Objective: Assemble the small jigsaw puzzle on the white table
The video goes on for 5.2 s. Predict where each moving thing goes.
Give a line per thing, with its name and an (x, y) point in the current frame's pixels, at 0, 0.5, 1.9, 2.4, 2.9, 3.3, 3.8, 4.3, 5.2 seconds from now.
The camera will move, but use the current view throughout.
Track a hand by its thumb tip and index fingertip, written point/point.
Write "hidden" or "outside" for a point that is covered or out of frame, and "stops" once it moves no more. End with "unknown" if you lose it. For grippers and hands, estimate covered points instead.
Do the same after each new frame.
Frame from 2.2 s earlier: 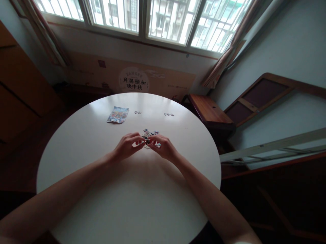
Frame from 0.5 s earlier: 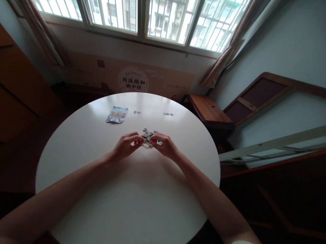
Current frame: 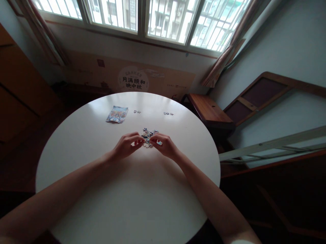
small jigsaw piece: (172, 114) (172, 114) (172, 114) (172, 114) (172, 114) (172, 114) (172, 114) (172, 114) (144, 113)
left hand: (144, 143)/(145, 143) (143, 143)/(145, 143) (143, 143)/(145, 143) (143, 144)/(145, 143) (143, 144)/(145, 143) (143, 144)/(145, 144) (143, 143)/(145, 142) (143, 142)/(143, 143) (139, 135)/(139, 137)
right hand: (151, 142)/(150, 144) (151, 142)/(150, 143) (151, 142)/(150, 144) (151, 143)/(150, 144) (151, 142)/(150, 144) (151, 143)/(150, 144) (151, 142)/(150, 143) (172, 117)/(172, 115) (144, 116)/(142, 116)

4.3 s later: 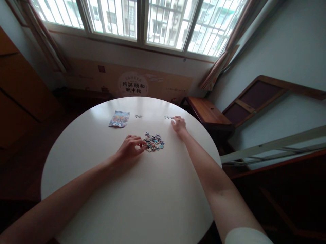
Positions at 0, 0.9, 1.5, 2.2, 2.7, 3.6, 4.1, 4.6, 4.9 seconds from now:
small jigsaw piece: (173, 118) (146, 117) stops
left hand: (145, 146)/(145, 147) (141, 139)/(142, 142) (141, 140)/(142, 142) (146, 145)/(145, 145) (145, 147)/(145, 148) (146, 149)/(145, 149) (145, 146)/(144, 147) stops
right hand: (172, 121)/(173, 118) (146, 120)/(144, 120) (145, 118)/(143, 119) (155, 140)/(153, 139) (155, 143)/(152, 144) (154, 144)/(152, 146) (154, 145)/(151, 145) (152, 146)/(150, 146) (151, 146)/(150, 147)

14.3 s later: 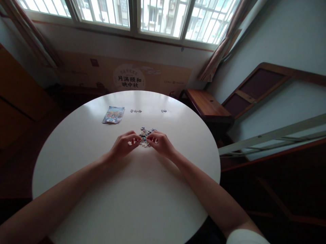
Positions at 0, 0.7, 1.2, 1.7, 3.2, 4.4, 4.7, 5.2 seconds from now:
dark jigsaw piece: (144, 139) (144, 140) (144, 140) (144, 140) (144, 140) (144, 139) (131, 130) (129, 130)
left hand: (140, 141)/(141, 141) (140, 142)/(142, 142) (141, 142)/(141, 142) (140, 142)/(141, 142) (140, 142)/(141, 142) (140, 141)/(140, 141) (128, 131)/(129, 131) (126, 131)/(127, 130)

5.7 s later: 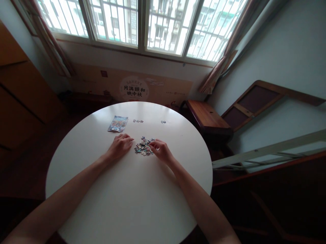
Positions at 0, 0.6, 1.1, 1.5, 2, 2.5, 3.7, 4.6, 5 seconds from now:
left hand: (132, 143)/(134, 141) (130, 142)/(133, 140) (131, 140)/(133, 139) (132, 131)/(131, 129) (135, 128)/(131, 122) (135, 128)/(133, 122) (137, 127)/(134, 119) (136, 148)/(138, 149) (136, 149)/(138, 148)

